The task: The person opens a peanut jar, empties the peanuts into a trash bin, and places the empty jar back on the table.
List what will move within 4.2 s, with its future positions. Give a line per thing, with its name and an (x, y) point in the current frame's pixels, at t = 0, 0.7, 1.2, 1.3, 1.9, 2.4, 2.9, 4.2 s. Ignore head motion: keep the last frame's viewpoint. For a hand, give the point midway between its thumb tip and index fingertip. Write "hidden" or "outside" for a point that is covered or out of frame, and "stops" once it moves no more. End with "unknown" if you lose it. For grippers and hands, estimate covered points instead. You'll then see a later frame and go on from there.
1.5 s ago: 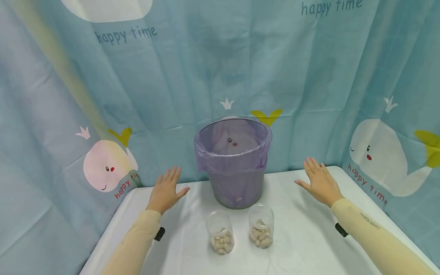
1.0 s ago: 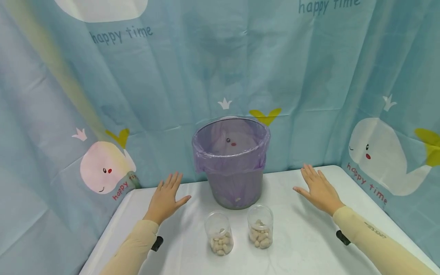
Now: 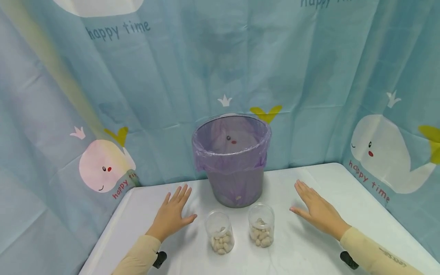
left hand: (189, 204) (194, 217) (197, 222) (197, 224) (202, 231) (208, 231) (212, 232) (217, 233)
right hand: (291, 199) (286, 212) (282, 221) (281, 223) (277, 236) (275, 240) (275, 247) (268, 254)

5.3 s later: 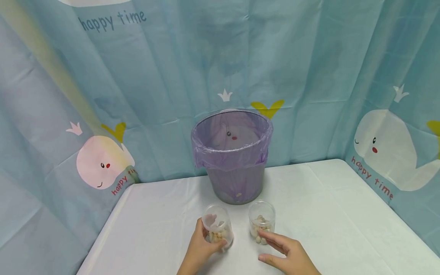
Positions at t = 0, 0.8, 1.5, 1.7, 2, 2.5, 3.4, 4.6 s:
clear plastic peanut jar: (218, 229) (221, 222) (228, 216) (229, 216) (231, 213) (232, 214) (237, 214) (238, 213)
clear plastic screw lid: (215, 216) (223, 210) (237, 207) (239, 206) (241, 204) (244, 205) (250, 205) (252, 204)
left hand: (215, 231) (219, 224) (226, 217) (227, 217) (228, 214) (230, 213) (232, 215) (233, 216)
right hand: (255, 245) (249, 226) (245, 212) (244, 210) (242, 206) (243, 205) (248, 205) (246, 204)

